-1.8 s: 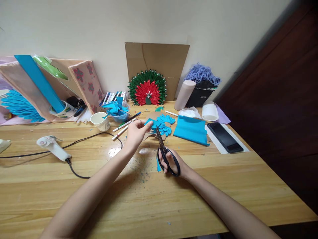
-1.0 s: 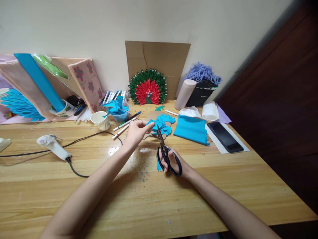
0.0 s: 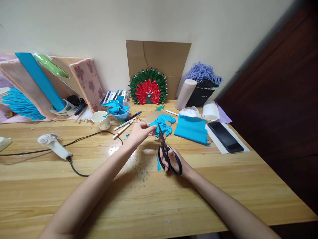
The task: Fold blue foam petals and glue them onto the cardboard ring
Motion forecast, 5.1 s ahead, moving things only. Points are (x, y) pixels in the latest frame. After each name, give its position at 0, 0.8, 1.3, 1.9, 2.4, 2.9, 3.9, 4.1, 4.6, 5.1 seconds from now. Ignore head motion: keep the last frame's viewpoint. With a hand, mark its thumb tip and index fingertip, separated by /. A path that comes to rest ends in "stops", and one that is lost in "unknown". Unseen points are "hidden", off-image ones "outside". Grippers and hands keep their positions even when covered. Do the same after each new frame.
black scissors: (165, 150) (165, 150) (166, 150) (167, 148) (173, 142) (171, 142) (179, 136) (180, 135) (193, 138) (182, 139)
bunch of cut blue foam petals: (154, 126) (154, 128) (156, 129) (137, 139) (130, 139) stops
clump of blue foam scraps: (156, 135) (156, 135) (156, 135) (156, 135) (159, 138) (116, 97) hidden hidden hidden hidden
thin blue foam sliver: (159, 165) (159, 165) (159, 165) (159, 165) (159, 165) (159, 165) (123, 104) hidden hidden hidden
left hand: (159, 127)/(156, 131) (160, 129)/(155, 131) (160, 131)/(156, 133) (141, 139)/(136, 140) (160, 144)/(163, 140) (122, 98)/(123, 96) (126, 108)/(125, 109) (114, 100)/(114, 98) (132, 138)/(130, 139) (139, 140)/(140, 140)
right hand: (170, 151)/(161, 158) (168, 152)/(162, 157) (171, 153)/(161, 157) (172, 149)/(164, 156) (179, 144)/(167, 151) (179, 141)/(166, 151) unknown

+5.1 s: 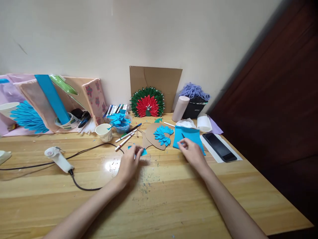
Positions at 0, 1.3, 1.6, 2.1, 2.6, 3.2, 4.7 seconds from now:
single blue foam petal: (143, 152) (152, 165) (154, 167) stops
left hand: (142, 150)/(142, 151) (153, 162)/(153, 167) (154, 163)/(154, 168) (154, 165)/(157, 162) (154, 165)/(156, 164) (154, 165)/(156, 164) (153, 164)/(152, 170)
right hand: (178, 144)/(178, 147) (157, 165)/(154, 164) (156, 163)/(156, 165) (157, 164)/(158, 165) (157, 163)/(157, 164) (159, 164)/(157, 165) (158, 166)/(156, 166)

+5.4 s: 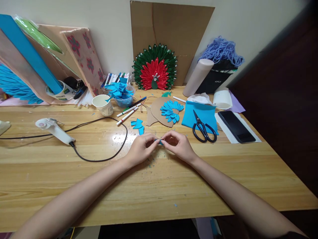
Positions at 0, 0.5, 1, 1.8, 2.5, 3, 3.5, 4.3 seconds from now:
left hand: (160, 141)/(160, 144) (158, 141)/(159, 146) (158, 140)/(161, 138) (158, 141)/(162, 139) (158, 143)/(158, 144) (158, 140)/(158, 142) (160, 142)/(161, 145) (159, 138)/(161, 144)

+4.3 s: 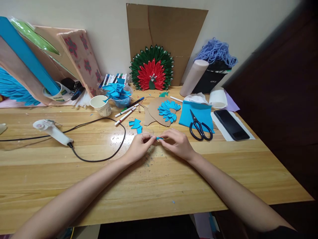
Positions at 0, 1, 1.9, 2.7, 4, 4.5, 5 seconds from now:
single blue foam petal: (158, 139) (159, 139) (160, 139) (154, 142) (154, 143) (154, 144) (158, 136)
left hand: (157, 137)/(158, 143) (156, 138)/(157, 141) (157, 142)/(161, 140) (154, 143)/(154, 145) (157, 143)/(157, 145) (156, 145)/(155, 147) (154, 138)/(153, 139)
right hand: (161, 140)/(158, 140) (161, 140)/(163, 140) (162, 142)/(161, 139) (164, 140)/(163, 139) (159, 143)/(161, 139) (160, 144)/(168, 142) (163, 138)/(171, 137)

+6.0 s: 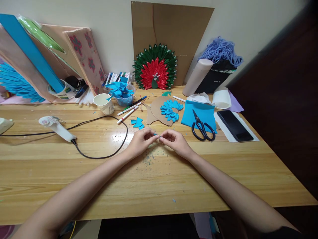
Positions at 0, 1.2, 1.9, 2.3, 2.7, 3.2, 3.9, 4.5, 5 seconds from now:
white hot glue gun: (56, 127) (56, 127) (56, 127) (56, 127) (56, 133) (60, 148) (60, 150) (61, 150) (58, 153)
single blue foam petal: (157, 135) (160, 137) (143, 132) (70, 147) (35, 154) (37, 154) (40, 155) stops
left hand: (159, 136)/(156, 139) (159, 137)/(155, 140) (141, 130)/(141, 133) (60, 148)/(68, 146) (25, 153)/(35, 153) (28, 154)/(37, 155) (33, 153)/(42, 154) stops
right hand: (159, 139)/(160, 139) (162, 136)/(164, 138) (163, 133)/(163, 136) (106, 138)/(107, 135) (57, 140)/(64, 140) (62, 154)/(77, 159) (65, 154)/(78, 160) (68, 154)/(80, 159) (68, 157)/(80, 160)

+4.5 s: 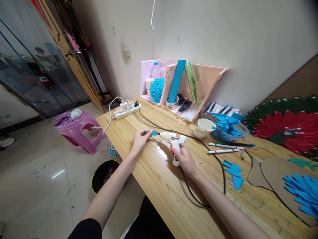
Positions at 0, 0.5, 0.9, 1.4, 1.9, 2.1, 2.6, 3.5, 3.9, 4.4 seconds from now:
white hot glue gun: (174, 142) (174, 144) (173, 143) (173, 143) (173, 143) (175, 143) (174, 143) (175, 141) (173, 123) (194, 118)
single blue foam petal: (155, 133) (155, 134) (155, 133) (155, 133) (154, 132) (153, 133) (155, 134) (154, 133) (165, 125) (269, 111)
left hand: (154, 131)/(153, 133) (154, 131)/(153, 133) (154, 132)/(153, 133) (154, 131)/(153, 133) (153, 131)/(152, 132) (152, 130)/(152, 132) (155, 132)/(153, 133) (154, 131)/(152, 133) (163, 123)/(162, 125) (269, 102)/(255, 110)
right hand: (171, 146)/(172, 155) (171, 149)/(172, 155) (170, 149)/(171, 155) (170, 148)/(172, 156) (171, 148)/(173, 155) (171, 148)/(171, 153) (171, 148)/(172, 155) (172, 146)/(171, 151) (168, 128)/(170, 128) (300, 125)/(303, 116)

